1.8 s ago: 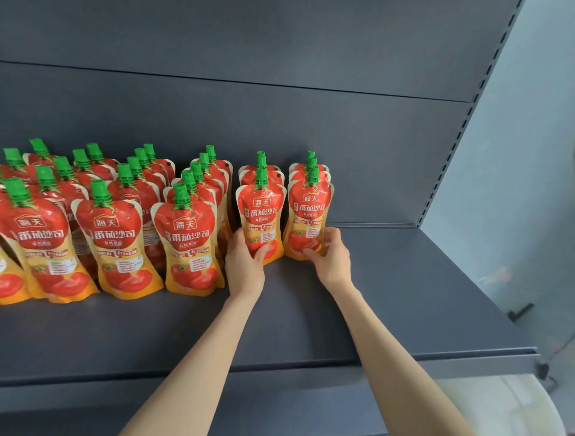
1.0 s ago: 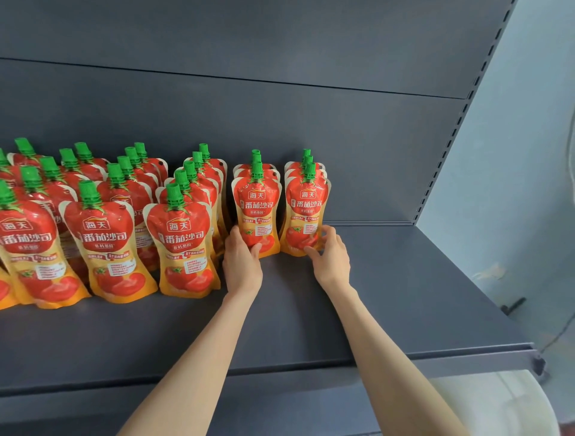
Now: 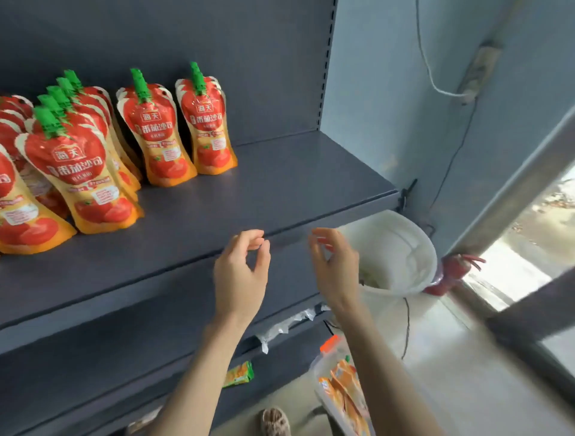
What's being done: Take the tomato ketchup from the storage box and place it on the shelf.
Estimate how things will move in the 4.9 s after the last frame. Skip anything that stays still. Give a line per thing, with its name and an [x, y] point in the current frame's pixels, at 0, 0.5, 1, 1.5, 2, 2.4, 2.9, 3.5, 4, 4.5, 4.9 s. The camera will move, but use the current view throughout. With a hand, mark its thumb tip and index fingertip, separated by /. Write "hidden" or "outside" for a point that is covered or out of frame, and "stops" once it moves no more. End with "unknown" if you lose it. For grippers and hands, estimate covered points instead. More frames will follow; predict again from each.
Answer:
red ketchup pouch with green cap: [334, 396] [334, 396] [334, 396] [334, 396] [338, 386] [343, 382] [352, 384] [370, 392] [401, 401] [397, 370] [254, 331]
red ketchup pouch with green cap: [349, 382] [349, 382] [349, 382] [349, 382] [354, 378] [365, 385] [375, 390] [397, 391] [442, 381] [448, 348] [327, 305]
left hand: [263, 241]/[262, 236] [351, 376]/[351, 371] [385, 416]/[386, 409] [350, 398]/[337, 397] [337, 383]/[331, 387] [337, 380]/[339, 382] [358, 384]/[346, 392] [370, 402]/[363, 394] [411, 416]/[397, 397] [396, 365]/[374, 348] [239, 286]/[226, 283]
right hand: [314, 239]/[311, 235] [401, 378]/[395, 375] [408, 400]/[404, 400] [370, 390]/[369, 390] [357, 386]/[362, 385] [367, 397]/[369, 394] [376, 406]/[377, 400] [409, 405]/[407, 396] [444, 373]/[446, 369] [443, 306]/[463, 317] [302, 244]/[315, 248]

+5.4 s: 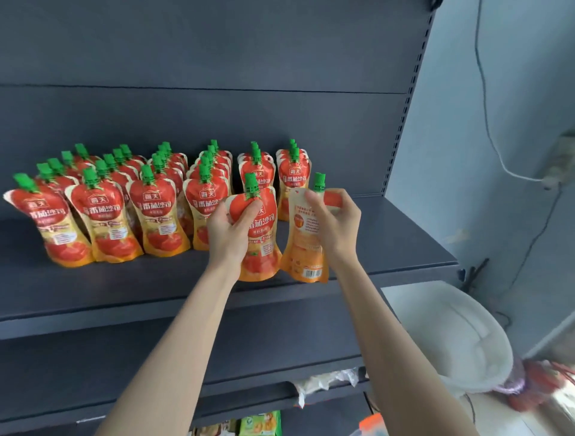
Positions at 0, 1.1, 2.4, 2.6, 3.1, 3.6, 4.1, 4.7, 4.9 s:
red ketchup pouch with green cap: [256, 234] [265, 224] [260, 200] stops
red ketchup pouch with green cap: [310, 234] [307, 227] [299, 198] stops
left hand: [260, 198]/[254, 193] [273, 240]/[259, 228] [269, 209]/[250, 204] [265, 209]/[247, 201] [263, 208]/[246, 198] [262, 212]/[245, 201] [312, 262]/[312, 255] outside outside
right hand: [306, 189]/[315, 196] [305, 217]/[305, 202] [296, 213]/[311, 199] [296, 213]/[308, 200] [295, 208]/[308, 196] [299, 210]/[315, 196] [355, 262]/[351, 259] outside outside

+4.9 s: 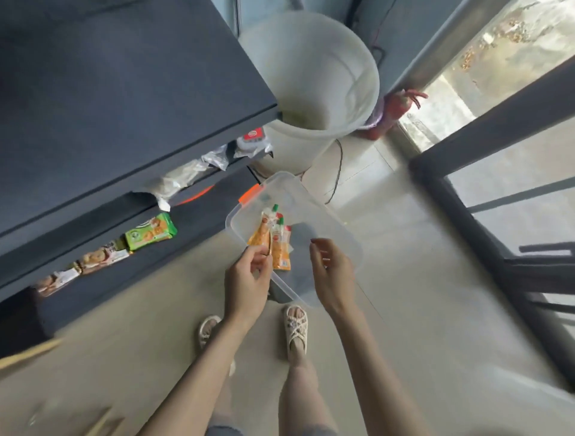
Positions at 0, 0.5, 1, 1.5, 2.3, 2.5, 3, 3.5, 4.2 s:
red ketchup pouch with green cap: [263, 230] [263, 230] [267, 222] [277, 235] [309, 239] [310, 243] [186, 307] outside hidden
red ketchup pouch with green cap: [280, 246] [280, 246] [280, 244] [289, 247] [333, 249] [340, 251] [254, 282] outside hidden
left hand: [268, 256]/[270, 250] [280, 238]/[278, 237] [269, 227]/[254, 228] [279, 229]/[274, 237] [309, 232]/[309, 226] [303, 235]/[313, 228] [228, 286]/[198, 258] unknown
right hand: [312, 244]/[307, 242] [308, 232]/[303, 233] [286, 236]/[290, 235] [286, 236]/[289, 239] [329, 232]/[319, 238] [340, 218]/[316, 240] [224, 219]/[166, 271] unknown

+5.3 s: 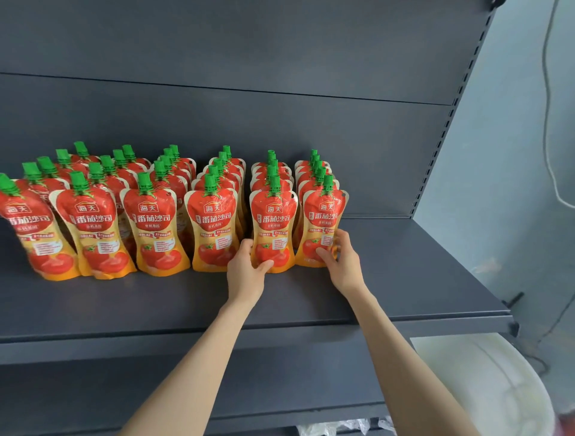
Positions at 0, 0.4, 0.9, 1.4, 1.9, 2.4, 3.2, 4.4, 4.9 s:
left hand: [273, 255]/[261, 243] [281, 250]/[260, 235] [279, 247]/[262, 233] [279, 249]/[261, 233] [277, 254]/[250, 233] [217, 258]/[192, 241] [214, 251]/[192, 234] [162, 254]/[130, 235] [163, 252]/[136, 236]
right hand: [317, 246]/[327, 232] [316, 243]/[326, 228] [319, 244]/[326, 230] [320, 246]/[326, 232] [318, 251]/[337, 231] [261, 255]/[284, 233] [262, 249]/[289, 227] [200, 251]/[237, 228] [207, 252]/[236, 229]

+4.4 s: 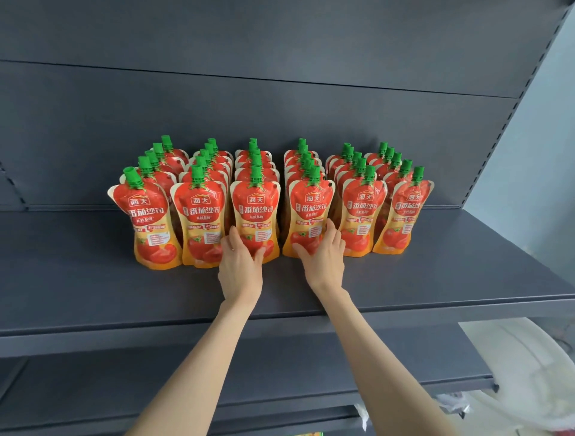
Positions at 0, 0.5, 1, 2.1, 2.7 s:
left hand: [264, 244]/[231, 226] [265, 242]/[236, 227] [255, 248]/[232, 233] [169, 240]/[140, 227] [168, 240]/[138, 227]
right hand: [296, 240]/[328, 218] [299, 242]/[324, 220] [299, 241]/[318, 223] [198, 241]/[228, 217] [197, 242]/[229, 217]

